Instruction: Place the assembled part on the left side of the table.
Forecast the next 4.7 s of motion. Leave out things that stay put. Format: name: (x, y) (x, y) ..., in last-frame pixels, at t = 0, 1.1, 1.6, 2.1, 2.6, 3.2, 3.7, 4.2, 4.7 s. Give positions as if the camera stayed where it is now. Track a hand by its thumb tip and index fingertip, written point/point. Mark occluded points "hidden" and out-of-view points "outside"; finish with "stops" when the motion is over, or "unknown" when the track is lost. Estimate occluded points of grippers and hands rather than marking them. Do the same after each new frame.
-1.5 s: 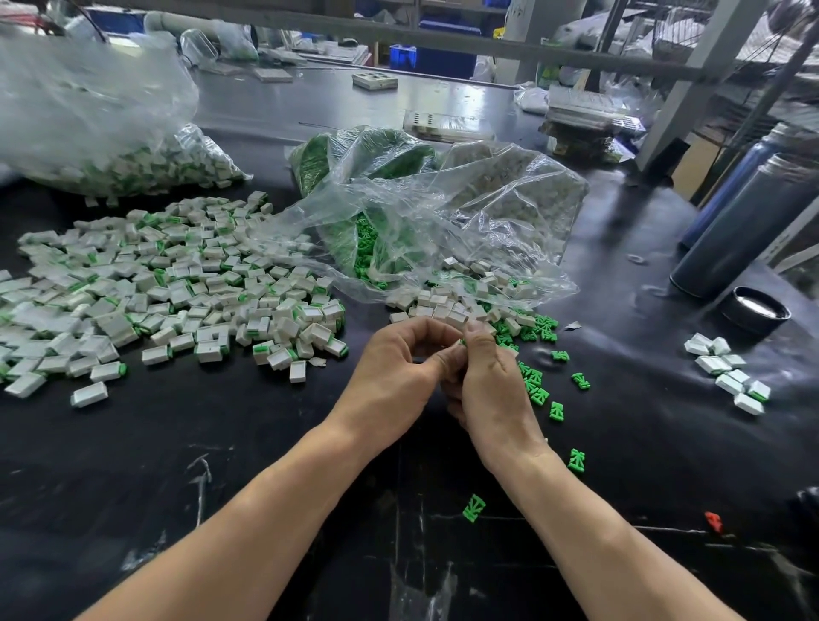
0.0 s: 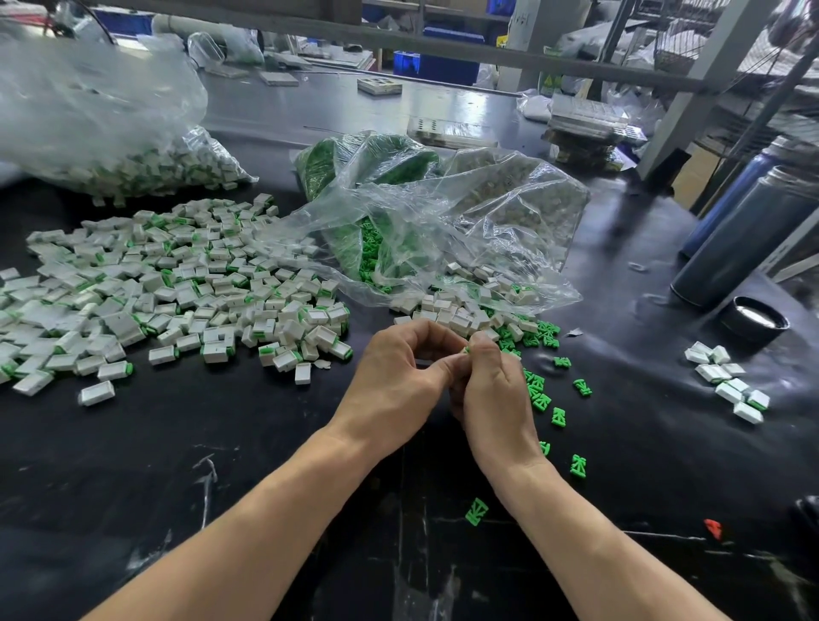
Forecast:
white and green assembled connector: (466, 350) hidden hidden (343, 367) stops
white plastic housing: hidden (453, 343) (453, 343) (444, 379) (439, 362) (444, 346) (445, 343) (447, 347) (450, 358)
green plastic clip: hidden hidden hidden (485, 370) (473, 357) (456, 339) (457, 341) (453, 349) (461, 349)
left hand: (469, 359)/(464, 356) (371, 339)/(391, 303) (422, 360)/(443, 331) (461, 377)/(450, 366) (447, 369)/(444, 354) (449, 352)/(446, 342) (451, 350)/(448, 340) (448, 358)/(447, 350) (448, 368)/(455, 356)
right hand: (479, 330)/(429, 362) (525, 341)/(523, 341) (482, 355)/(488, 346) (478, 361)/(497, 363) (481, 361)/(489, 359) (459, 343)/(461, 330) (459, 346)/(457, 331) (459, 353)/(459, 351) (456, 363)/(456, 363)

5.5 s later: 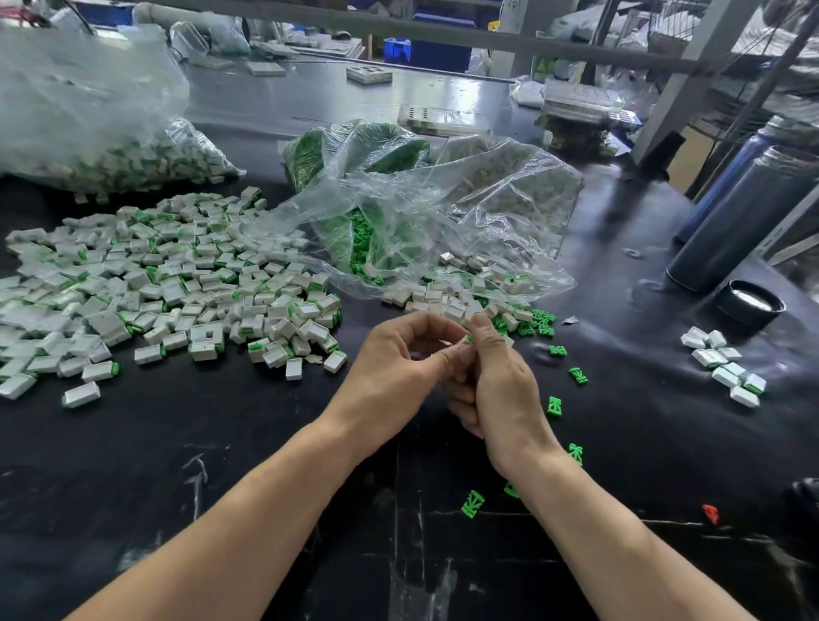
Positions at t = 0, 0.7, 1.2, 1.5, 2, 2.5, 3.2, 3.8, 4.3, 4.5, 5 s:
white plastic housing: (463, 343) (465, 346) (464, 348) (460, 339) (326, 304) stops
white plastic housing: hidden hidden hidden hidden (438, 353) (438, 353) (432, 345) (426, 338) (435, 324) (441, 328) (448, 337)
left hand: (469, 348)/(465, 345) (472, 351)/(467, 351) (473, 353)/(466, 351) (466, 345)/(456, 342) (335, 300)/(333, 298) (313, 307)/(313, 302) (433, 354)/(464, 314) (436, 340)/(435, 333) (440, 324)/(427, 314) (444, 329)/(434, 322) (446, 345)/(449, 340)
right hand: (473, 313)/(431, 345) (478, 317)/(434, 359) (478, 323)/(426, 344) (487, 309)/(440, 370) (496, 319)/(493, 345) (482, 342)/(481, 347) (440, 358)/(456, 356) (447, 351)/(447, 334) (461, 323)/(466, 321) (466, 321)/(467, 320) (464, 324)/(467, 329)

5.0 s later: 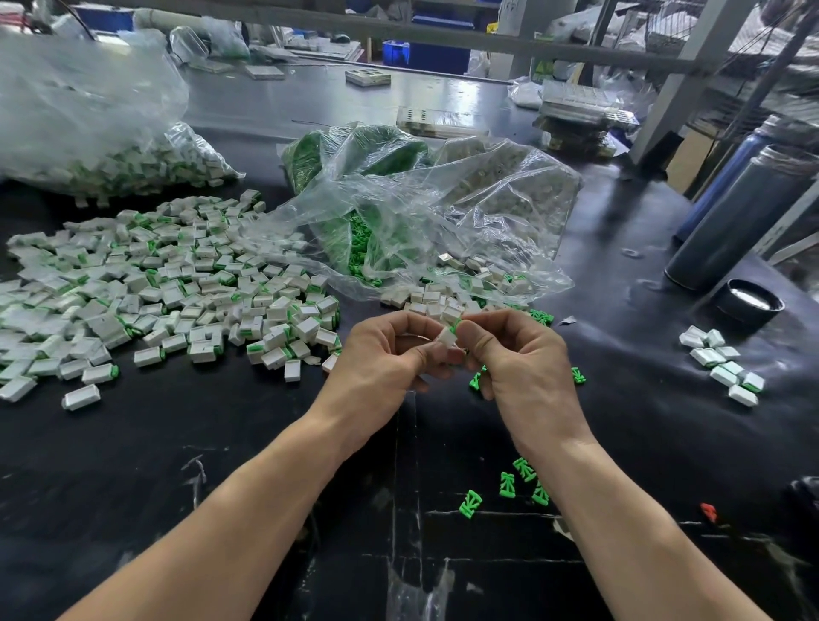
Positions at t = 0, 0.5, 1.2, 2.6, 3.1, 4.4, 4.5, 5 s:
white plastic housing: (445, 338) (436, 345) (433, 355) (453, 349) (450, 351) (432, 336) (435, 338) hidden
green plastic clip: (453, 329) (441, 341) hidden (456, 345) hidden (437, 333) (439, 334) hidden
left hand: (444, 346)/(447, 341) (431, 349)/(437, 348) (423, 362)/(437, 361) (458, 354)/(460, 360) (452, 355)/(453, 360) (439, 342)/(435, 341) (438, 344)/(437, 343) (384, 336)/(377, 337)
right hand: (461, 324)/(464, 329) (445, 345)/(447, 346) (438, 360)/(437, 361) (463, 324)/(411, 348) (467, 327)/(424, 377) (442, 334)/(440, 335) (446, 334)/(444, 336) (464, 328)/(460, 340)

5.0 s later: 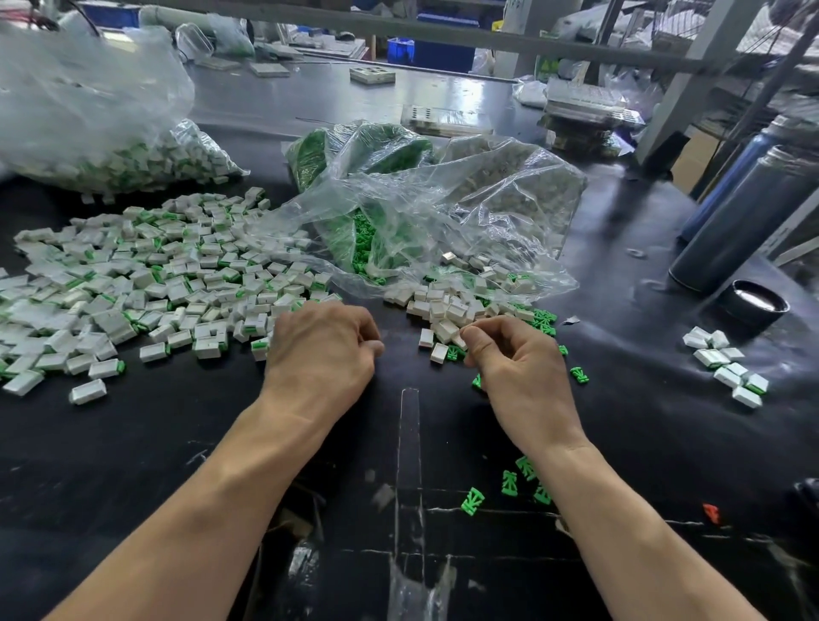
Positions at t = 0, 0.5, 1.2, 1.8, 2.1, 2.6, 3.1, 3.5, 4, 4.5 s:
white plastic housing: (439, 353) (439, 353) (437, 372) (439, 336) (443, 337) (447, 342) (442, 337) (441, 345) (437, 350) (446, 331)
green plastic clip: hidden hidden hidden (457, 333) (453, 333) (452, 339) (450, 335) (446, 342) (440, 349) (448, 327)
left hand: (387, 334)/(381, 334) (410, 340)/(424, 325) (455, 371)/(440, 345) (443, 349)/(432, 335) (453, 352)/(439, 340) (455, 354)/(443, 345) (450, 348)/(445, 343) (432, 355)/(445, 351) (433, 358)/(437, 360) (436, 340)/(439, 334)
right hand: (467, 326)/(463, 339) (488, 341)/(489, 351) (467, 366)/(481, 362) (463, 330)/(462, 322) (458, 334)/(457, 319) (455, 340)/(452, 327) (456, 338)/(455, 329) (456, 346)/(451, 345) (454, 352)/(447, 347) (477, 309)/(451, 335)

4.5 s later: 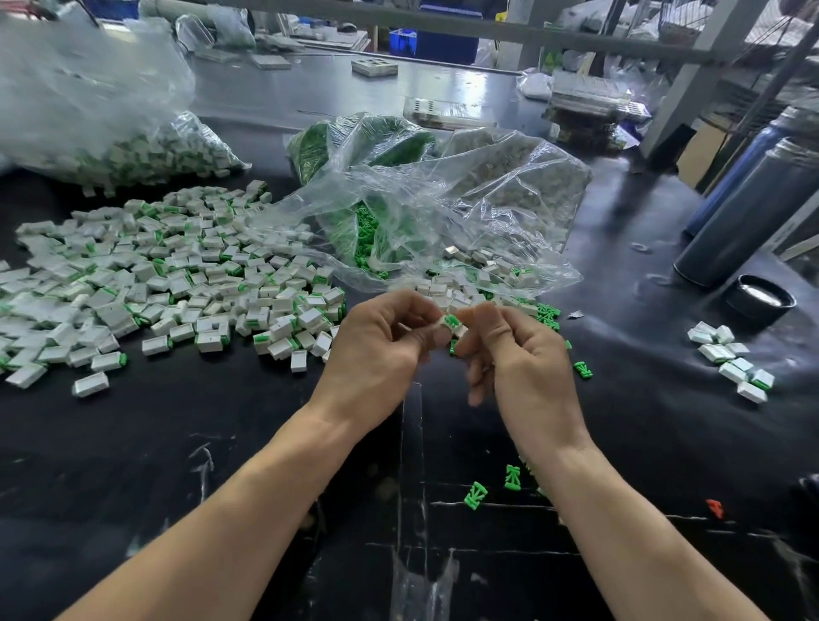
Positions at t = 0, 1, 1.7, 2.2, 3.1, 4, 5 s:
white plastic housing: (449, 325) (471, 340) (466, 343) (465, 342) (443, 333) hidden hidden
left hand: (439, 334)/(443, 328) (475, 346)/(475, 346) (468, 349)/(470, 349) (469, 346)/(472, 350) (457, 339)/(448, 327) (422, 338)/(422, 316) (396, 355)/(440, 316)
right hand: (481, 302)/(455, 329) (478, 313)/(430, 336) (484, 324)/(444, 364) (481, 324)/(433, 369) (454, 321)/(452, 328) (465, 326)/(463, 322) (462, 341)/(449, 331)

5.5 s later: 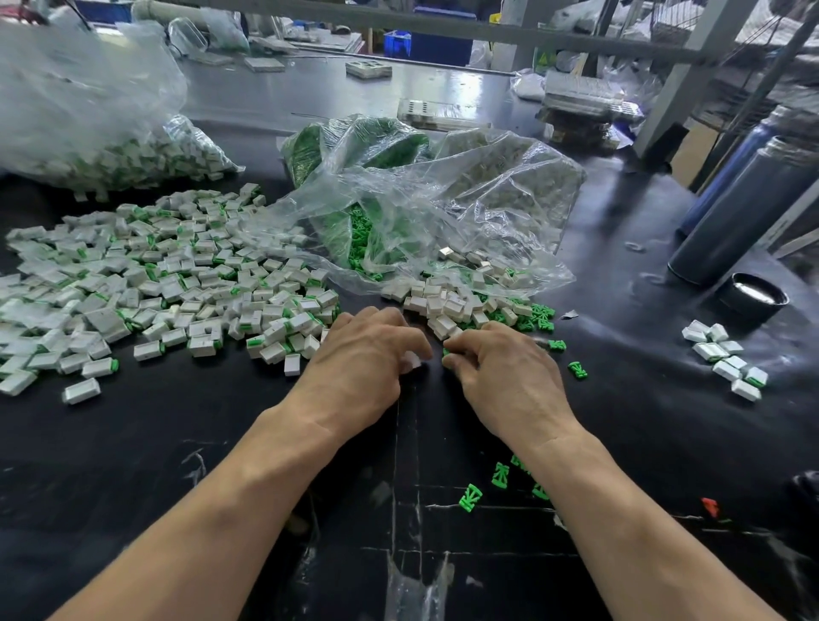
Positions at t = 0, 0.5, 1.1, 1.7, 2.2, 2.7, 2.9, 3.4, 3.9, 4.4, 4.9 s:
white plastic housing: (411, 361) (412, 338) (429, 333) (431, 337) (431, 337) (436, 345) (438, 339) (433, 329) (461, 338) (459, 345) (463, 340)
green plastic clip: (448, 356) (447, 362) (440, 328) (440, 332) (441, 333) (446, 343) (447, 336) (439, 325) (467, 337) (464, 344) (468, 337)
left hand: (405, 355)/(436, 350) (414, 344)/(420, 329) (436, 347)/(434, 326) (439, 350)/(433, 331) (435, 346)/(436, 338) (429, 354)/(438, 343) (427, 351)/(439, 340) (438, 340)/(436, 334) (461, 348)/(459, 349) stops
right hand: (443, 347)/(443, 337) (445, 359)/(448, 349) (446, 329)/(449, 318) (441, 334)/(447, 329) (439, 338)/(443, 334) (438, 349)/(438, 343) (441, 343)/(442, 340) (449, 319)/(439, 320) (469, 302)/(431, 354) (469, 313)/(431, 364) (471, 310)/(457, 372)

